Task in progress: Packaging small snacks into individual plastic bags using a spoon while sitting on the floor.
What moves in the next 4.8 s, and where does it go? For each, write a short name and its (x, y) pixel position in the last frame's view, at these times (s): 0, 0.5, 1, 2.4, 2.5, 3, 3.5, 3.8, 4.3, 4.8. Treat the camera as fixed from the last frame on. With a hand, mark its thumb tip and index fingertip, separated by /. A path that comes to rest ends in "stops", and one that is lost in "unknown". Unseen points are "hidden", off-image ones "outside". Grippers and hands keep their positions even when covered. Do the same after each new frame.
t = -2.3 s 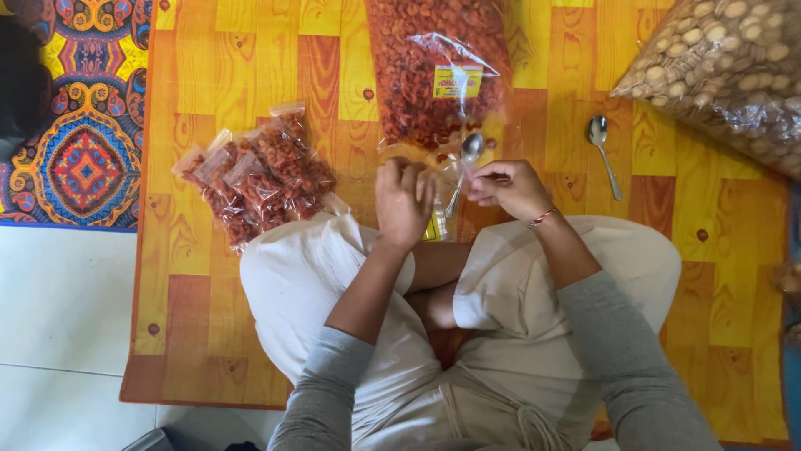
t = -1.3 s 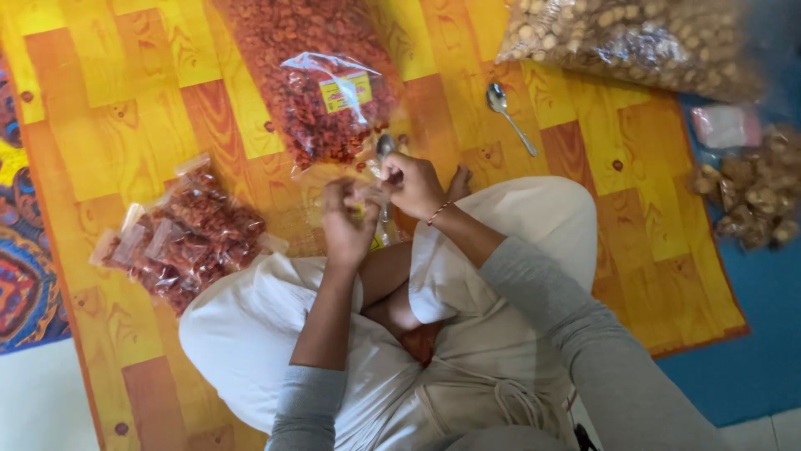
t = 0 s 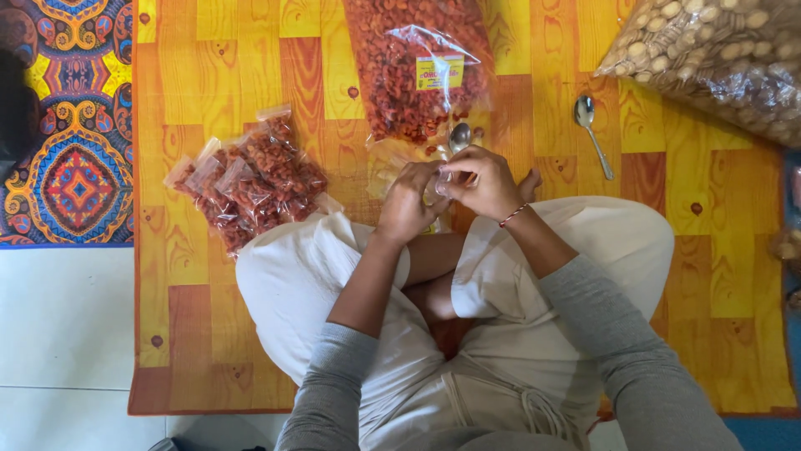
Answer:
small clear zip bag: (437, 185) (420, 171) (403, 164) (405, 163) (406, 162) (415, 163) (424, 167) (418, 163) (390, 153) (380, 150)
metal spoon: (456, 147) (456, 147) (449, 148) (479, 143) (481, 146) (477, 165) (444, 174) (423, 180) (486, 146) (443, 151)
left hand: (447, 200)/(444, 165) (435, 180)/(417, 153) (426, 173)/(400, 150) (422, 175)/(399, 150) (422, 174)/(400, 151) (425, 178)/(408, 154) (439, 184)/(421, 148) (432, 172)/(412, 143) (415, 159)/(388, 143) (397, 157)/(373, 142)
right hand: (443, 184)/(443, 169) (449, 176)/(460, 182) (453, 183)/(458, 186) (510, 152)/(507, 151) (512, 156)/(509, 154) (525, 165)/(521, 163) (467, 175)/(462, 169) (449, 195)/(437, 184) (508, 147)/(510, 146) (465, 155)/(464, 153)

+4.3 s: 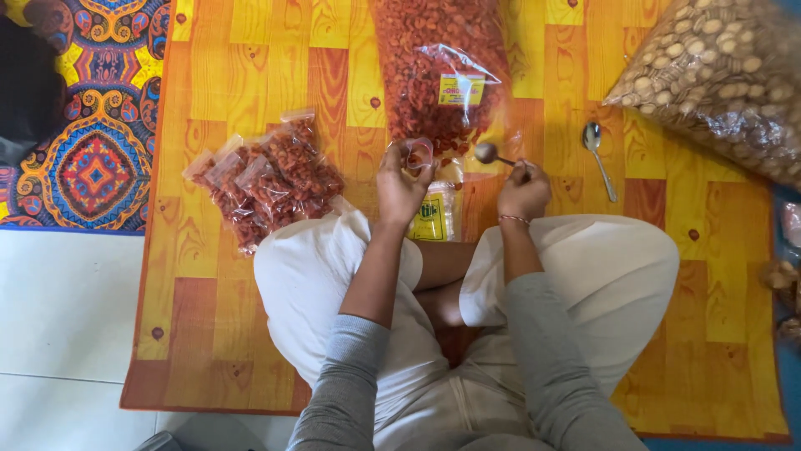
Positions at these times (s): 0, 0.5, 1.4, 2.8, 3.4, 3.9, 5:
small clear zip bag: (417, 157) (406, 154) (430, 162) (394, 146) (389, 146) (415, 152) (443, 171)
metal spoon: (503, 159) (459, 163) (500, 162) (499, 161) (455, 163) (486, 168) (450, 176)
left hand: (440, 164)/(416, 146) (422, 161)/(400, 145) (443, 176)/(425, 156) (414, 151)/(388, 130) (406, 151)/(377, 130) (424, 163)/(406, 135) (458, 180)/(446, 156)
right hand: (523, 162)/(524, 161) (478, 169)/(477, 167) (540, 166)/(536, 165) (517, 160)/(519, 160) (485, 175)/(480, 173) (525, 178)/(521, 176) (473, 172)/(466, 169)

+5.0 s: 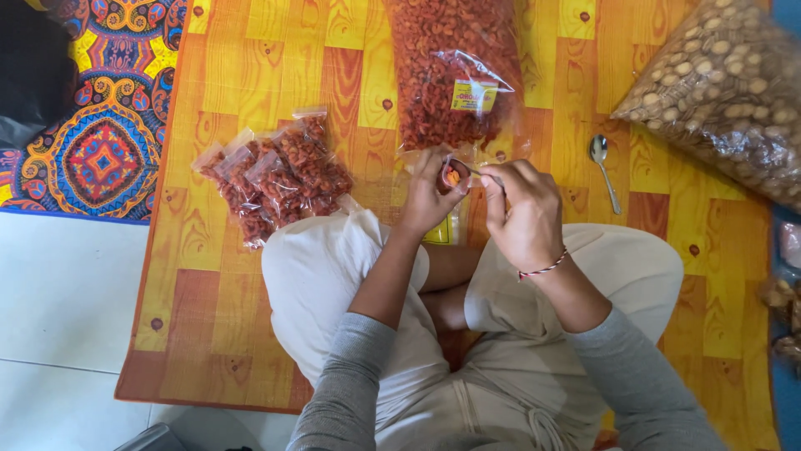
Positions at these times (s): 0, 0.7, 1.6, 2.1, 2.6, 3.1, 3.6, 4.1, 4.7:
small clear zip bag: (453, 174) (414, 150) (394, 149) (397, 154) (400, 152) (406, 154) (417, 158) (422, 160) (439, 163)
metal spoon: (477, 175) (516, 153) (479, 170) (466, 168) (461, 164) (477, 171) (485, 175) (489, 171) (510, 163)
left hand: (467, 184)/(456, 160) (445, 154)/(422, 139) (420, 157)/(390, 136) (414, 164)/(393, 143) (418, 165)/(397, 142) (419, 168)/(397, 139) (429, 174)/(410, 143) (432, 179)/(416, 145) (447, 180)/(432, 158)
right hand: (486, 176)/(479, 173) (546, 154)/(539, 154) (501, 178)/(499, 177) (491, 180)/(488, 178) (480, 170)/(479, 168) (503, 182)/(500, 179) (507, 183)/(512, 182) (510, 178)/(514, 178) (551, 163)/(546, 161)

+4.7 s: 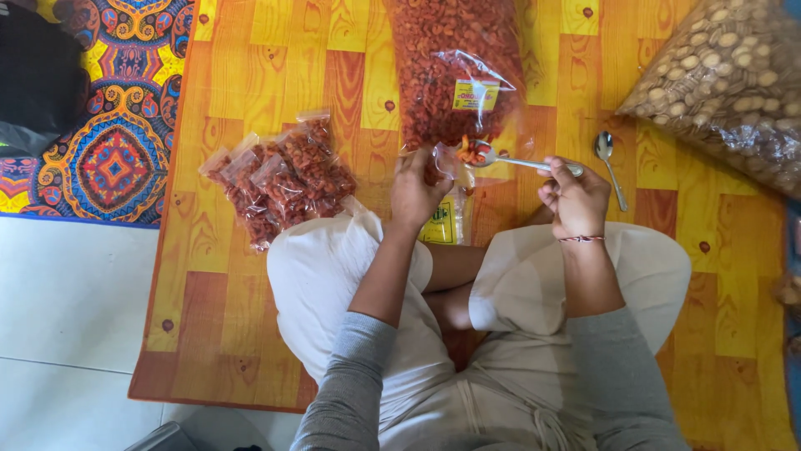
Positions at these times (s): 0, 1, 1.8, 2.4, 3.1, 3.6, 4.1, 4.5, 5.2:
small clear zip bag: (442, 163) (450, 165) (413, 152) (420, 153) (446, 157) (433, 158) (470, 175) stops
metal spoon: (513, 162) (467, 178) (472, 166) (501, 173) (475, 174) (478, 161) (471, 147) stops
left hand: (450, 179)/(435, 158) (472, 173)/(454, 146) (433, 160)/(405, 137) (437, 166)/(412, 137) (458, 172)/(435, 143) (457, 166)/(426, 144) (489, 194)/(469, 156) (485, 200)/(468, 166) (488, 203)/(475, 169)
right hand: (555, 160)/(550, 158) (480, 195)/(469, 186) (490, 175)/(487, 171) (536, 184)/(535, 182) (501, 190)/(491, 180) (504, 174)/(501, 174) (489, 170)/(490, 166) (513, 160)/(508, 159) (503, 163)/(500, 163)

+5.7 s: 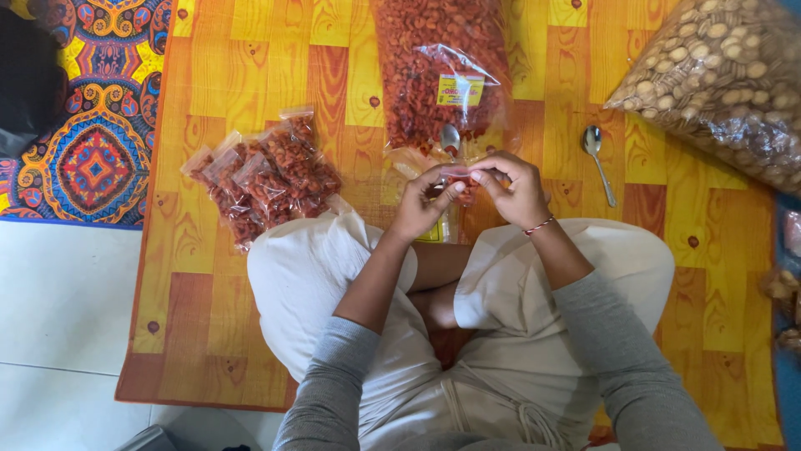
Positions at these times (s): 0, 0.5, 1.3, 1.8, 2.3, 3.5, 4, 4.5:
small clear zip bag: (459, 188) (462, 198) (464, 199) (463, 206) (468, 204) (473, 206) (468, 205) (464, 186)
left hand: (466, 183)/(465, 163) (455, 180)/(460, 175) (458, 186)/(459, 184) (458, 184)/(457, 185) (454, 184)/(461, 185) (461, 190)/(462, 187) (452, 184)/(451, 187) (468, 201)/(462, 176)
right hand: (474, 172)/(471, 169) (468, 176)/(467, 175) (465, 183)/(465, 180) (464, 182)/(470, 185) (481, 179)/(484, 182) (480, 189)/(479, 184) (476, 177)/(476, 177) (462, 201)/(465, 185)

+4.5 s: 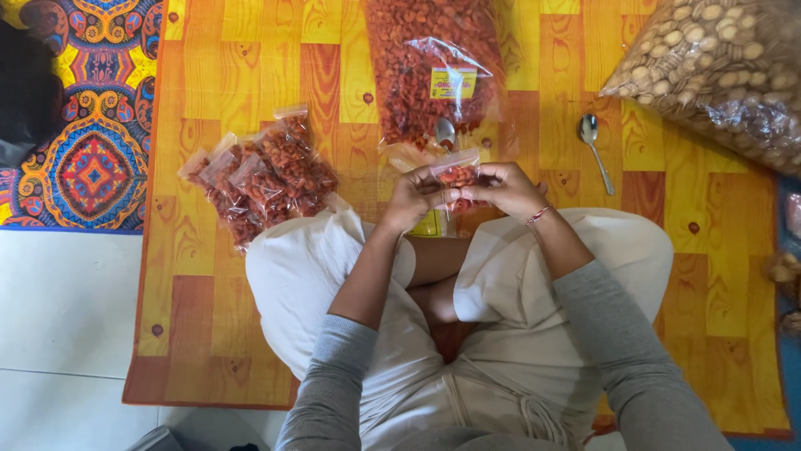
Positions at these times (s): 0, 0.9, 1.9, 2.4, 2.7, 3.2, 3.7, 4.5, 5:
small clear zip bag: (458, 179) (453, 174) (355, 163) (423, 176) (429, 177) (431, 185) (436, 190) (447, 191) (447, 196)
left hand: (462, 194)/(456, 169) (456, 195)/(447, 176) (345, 155)/(336, 142) (416, 163)/(420, 154) (419, 165)/(423, 159) (429, 174)/(427, 168) (435, 175)/(435, 176) (439, 179)/(443, 177) (441, 186)/(444, 181)
right hand: (457, 194)/(459, 178) (456, 188)/(461, 174) (365, 175)/(358, 138) (426, 168)/(424, 160) (431, 163)/(431, 158) (442, 169)/(442, 168) (444, 171)/(446, 177) (444, 199)/(447, 179) (451, 180)/(448, 180)

